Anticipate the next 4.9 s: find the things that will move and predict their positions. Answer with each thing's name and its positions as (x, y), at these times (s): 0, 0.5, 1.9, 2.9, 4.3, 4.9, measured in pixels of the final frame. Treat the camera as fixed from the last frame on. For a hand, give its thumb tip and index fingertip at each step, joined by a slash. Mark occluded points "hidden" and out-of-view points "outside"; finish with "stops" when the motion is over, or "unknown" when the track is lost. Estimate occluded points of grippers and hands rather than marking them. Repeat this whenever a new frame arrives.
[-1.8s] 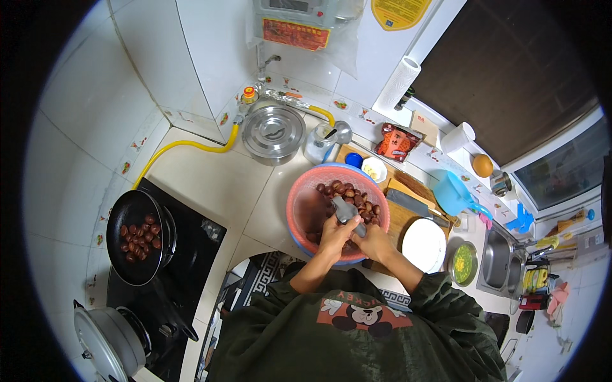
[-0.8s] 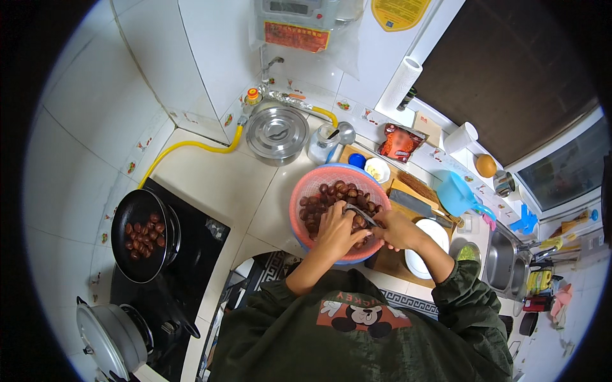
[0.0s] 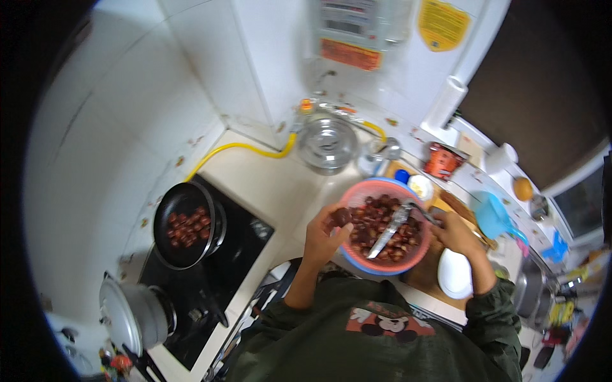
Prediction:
metal chestnut cutter: (405, 213) (411, 208) (414, 223) (402, 228) (390, 224) (392, 214)
left hand: (348, 227)/(343, 206) (198, 249)/(191, 243) (406, 238)/(406, 223) (407, 240)/(404, 228) (399, 227)/(399, 227) (382, 230)/(383, 218)
right hand: (432, 229)/(432, 225) (439, 225)/(439, 219) (430, 226)/(431, 221) (416, 224)/(417, 219) (390, 244)/(399, 249) (415, 233)/(420, 238)

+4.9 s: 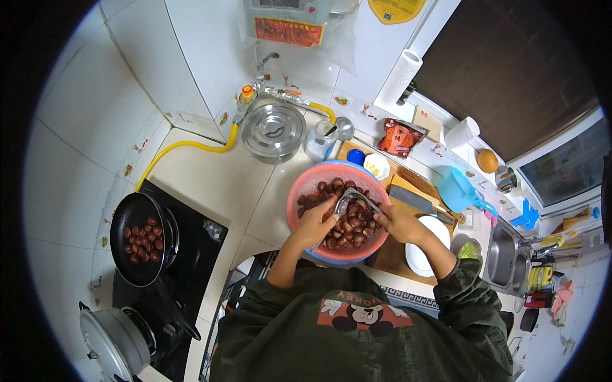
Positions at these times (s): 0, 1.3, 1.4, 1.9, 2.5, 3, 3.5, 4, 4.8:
metal chestnut cutter: (348, 199) (370, 187) (370, 185) (383, 193) (382, 196) (392, 195) (396, 194) (389, 192) (366, 213)
brown chestnut: hidden hidden hidden hidden hidden hidden hidden (345, 194) (355, 215)
left hand: (338, 217)/(338, 204) (160, 234)/(155, 232) (161, 236)/(158, 232) (235, 190)/(230, 184) (337, 196)/(339, 183) (356, 200)/(359, 191) (342, 199)/(345, 190) (346, 202)/(349, 188) (363, 219)/(360, 204)
right hand: (374, 217)/(381, 221) (402, 199)/(412, 206) (403, 198)/(410, 204) (412, 202)/(419, 204) (406, 211)/(413, 209) (417, 210)/(423, 208) (419, 209)/(427, 208) (412, 203)/(418, 199) (379, 211)/(380, 205)

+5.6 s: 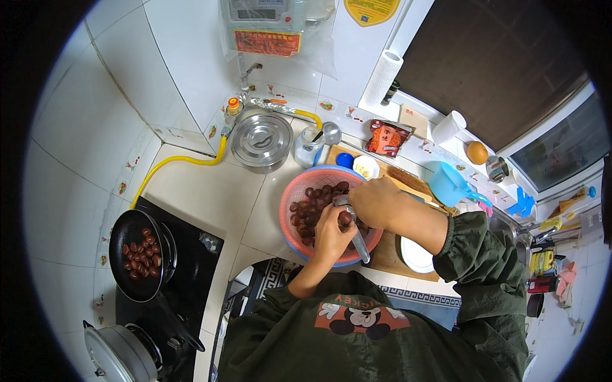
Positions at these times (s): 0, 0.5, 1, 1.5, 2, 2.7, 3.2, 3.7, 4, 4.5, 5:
metal chestnut cutter: (349, 214) (349, 215) (350, 216) (348, 213) (340, 215) (335, 213) (334, 204) (342, 212) (344, 214) (348, 199) (363, 190)
brown chestnut: (344, 219) (348, 217) (350, 218) (349, 218) hidden hidden hidden (344, 220) (345, 223) (286, 221) hidden
left hand: (352, 223)/(345, 210) (355, 226)/(346, 209) (354, 227)/(341, 211) (358, 229)/(358, 218) (350, 219)/(349, 217) (346, 219)/(346, 219) (342, 221)/(343, 216) (352, 227)/(338, 219) (353, 229)/(341, 220) (294, 231)/(286, 210) (159, 264)/(152, 261)
right hand: (365, 211)/(364, 207) (366, 212)/(366, 209) (368, 212)/(367, 208) (366, 222)/(368, 213) (350, 240)/(365, 228) (342, 233)/(353, 237) (349, 225)/(356, 219) (364, 229)/(365, 226) (366, 232)/(365, 227) (381, 214)/(380, 208) (399, 201)/(398, 193)

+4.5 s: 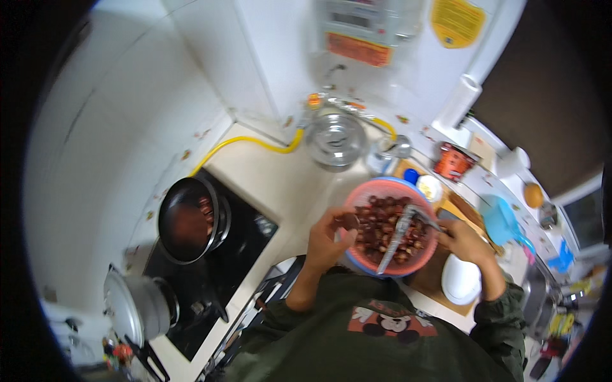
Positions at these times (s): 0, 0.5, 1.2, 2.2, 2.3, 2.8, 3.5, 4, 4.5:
metal chestnut cutter: (410, 215) (425, 209) (445, 215) (419, 226) (419, 227) (413, 229) (411, 231) (401, 229) (398, 230)
left hand: (354, 232)/(351, 211) (208, 231)/(202, 227) (339, 217)/(339, 206) (406, 237)/(409, 223) (408, 241)/(413, 227) (405, 239)/(407, 226) (402, 241)/(410, 235) (406, 235)/(407, 228) (403, 238)/(405, 234)
right hand: (437, 236)/(437, 230) (456, 228)/(456, 220) (467, 233)/(469, 222) (434, 234)/(439, 230) (432, 236)/(437, 232) (425, 237)/(427, 234) (425, 237)/(431, 235) (398, 252)/(413, 254) (395, 248)/(405, 254)

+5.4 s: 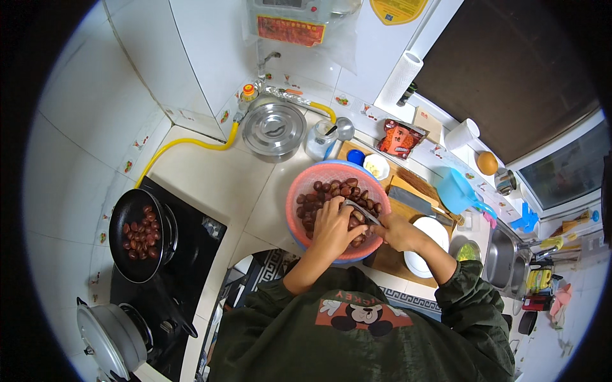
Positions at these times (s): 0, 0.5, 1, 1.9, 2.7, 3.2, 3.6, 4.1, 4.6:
metal chestnut cutter: (358, 209) (352, 210) (343, 208) (359, 188) (385, 187) (402, 200) (374, 199) (355, 207) (356, 205)
brown chestnut: (356, 220) (348, 220) (341, 218) hidden hidden hidden hidden hidden hidden
left hand: (361, 228)/(350, 210) (355, 224)/(344, 209) (349, 222)/(336, 211) (163, 228)/(156, 219) (187, 206)/(181, 203) (364, 215)/(366, 205) (349, 212)/(346, 196) (351, 223)/(347, 206) (364, 219)/(347, 204)
right hand: (373, 229)/(380, 231) (366, 228)/(374, 230) (362, 228)/(368, 228) (390, 208)/(398, 213) (414, 203)/(421, 204) (422, 217)/(429, 215) (393, 207)/(401, 207) (370, 214)/(377, 210) (371, 208)/(378, 206)

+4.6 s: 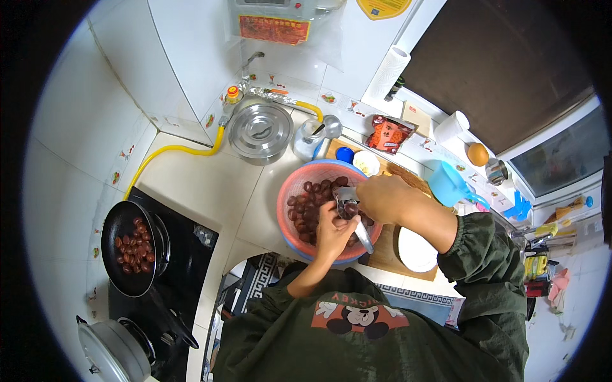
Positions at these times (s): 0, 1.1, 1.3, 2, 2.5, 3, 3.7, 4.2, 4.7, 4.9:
metal chestnut cutter: (348, 205) (348, 208) (347, 208) (337, 203) (337, 207) (337, 201) (338, 202) (338, 192) (350, 177) (358, 176)
brown chestnut: (350, 209) (347, 214) (346, 214) hidden hidden hidden (339, 212) (332, 216) hidden hidden
left hand: (358, 218)/(339, 204) (361, 215)/(353, 209) (360, 215)/(352, 210) (343, 204)/(341, 199) (346, 212)/(344, 207) (342, 216)/(338, 201) (346, 220)/(334, 209) (339, 227)/(331, 210) (151, 242)/(143, 240) (147, 241)/(145, 234)
right hand: (365, 208)/(371, 205) (361, 212)/(371, 206) (361, 212)/(371, 207) (352, 232)/(362, 207) (345, 229)/(358, 232) (339, 226)/(354, 225) (352, 223)/(355, 220) (364, 209)/(364, 205) (381, 197)/(380, 193) (387, 194)/(387, 192)

